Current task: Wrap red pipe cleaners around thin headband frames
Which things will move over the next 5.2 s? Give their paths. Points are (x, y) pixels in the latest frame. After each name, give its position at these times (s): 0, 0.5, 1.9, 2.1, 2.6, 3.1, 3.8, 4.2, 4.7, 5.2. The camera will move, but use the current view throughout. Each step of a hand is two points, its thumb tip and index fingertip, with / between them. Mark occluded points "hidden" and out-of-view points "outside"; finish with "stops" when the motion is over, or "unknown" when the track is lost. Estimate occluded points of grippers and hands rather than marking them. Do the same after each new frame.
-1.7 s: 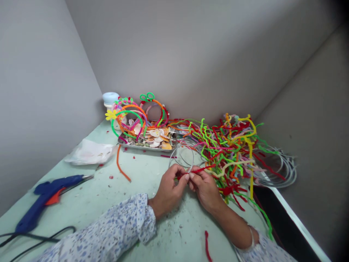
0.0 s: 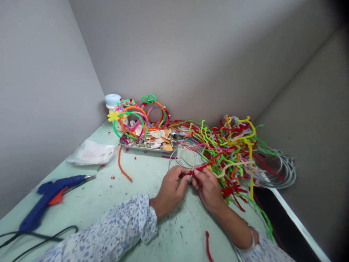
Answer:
red pipe cleaner: (197, 169) (198, 167) (194, 163) (191, 163) (187, 164) (187, 165) (178, 167) (179, 164) (183, 164) (182, 165)
thin gray headband frame: (183, 154) (182, 154) (173, 156) (173, 156) (174, 156) (178, 155) (183, 154) stops

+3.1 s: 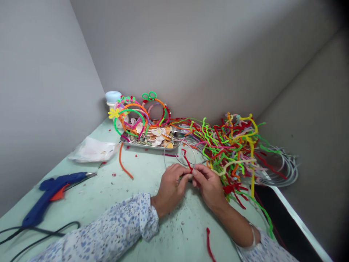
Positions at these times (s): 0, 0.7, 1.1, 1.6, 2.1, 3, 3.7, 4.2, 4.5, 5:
red pipe cleaner: (188, 162) (179, 164) (180, 162) (184, 161) (183, 162) (186, 166) (188, 169) (188, 171) (188, 171) (197, 175)

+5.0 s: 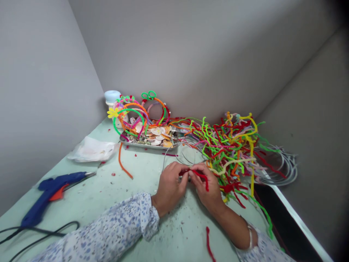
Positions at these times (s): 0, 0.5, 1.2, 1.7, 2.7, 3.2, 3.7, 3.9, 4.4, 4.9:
thin gray headband frame: (178, 152) (179, 152) (180, 152) (182, 152) (183, 152) (183, 152) stops

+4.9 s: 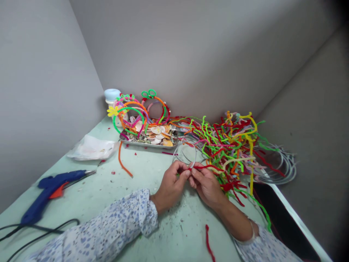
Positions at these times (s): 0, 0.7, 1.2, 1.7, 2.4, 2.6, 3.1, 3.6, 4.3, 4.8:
red pipe cleaner: (199, 167) (197, 164) (195, 162) (192, 160) (185, 159) (184, 159) (182, 158) (183, 158) (186, 159) (188, 159)
thin gray headband frame: (185, 150) (186, 150) (179, 149) (178, 149) (177, 149) (177, 149) (179, 148) stops
left hand: (190, 170)/(189, 173) (189, 170)/(187, 173) (183, 168)/(184, 169) (185, 170)/(186, 172) (185, 169)/(186, 172) (186, 169)/(186, 172) (187, 170)/(188, 173) stops

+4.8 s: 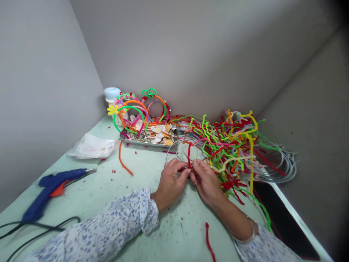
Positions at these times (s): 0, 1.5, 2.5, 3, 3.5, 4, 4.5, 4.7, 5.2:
red pipe cleaner: (189, 158) (188, 154) (193, 160) (198, 165) (198, 164) (199, 161) stops
left hand: (189, 170)/(191, 171) (187, 165)/(190, 166) (185, 164)/(191, 163) (185, 163)/(188, 161) (186, 165)/(190, 164) stops
right hand: (194, 162)/(193, 167) (193, 156)/(192, 161) (188, 165)/(189, 161) (190, 163)/(190, 163) stops

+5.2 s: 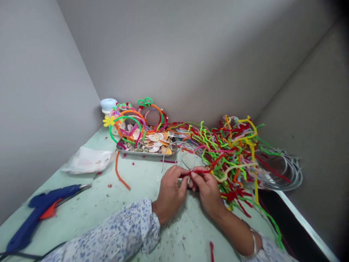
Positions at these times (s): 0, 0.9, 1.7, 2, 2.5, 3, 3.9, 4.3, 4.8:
red pipe cleaner: (200, 172) (199, 172) (199, 171) (199, 168) (199, 167) (198, 165) (190, 164) (189, 164) (185, 165)

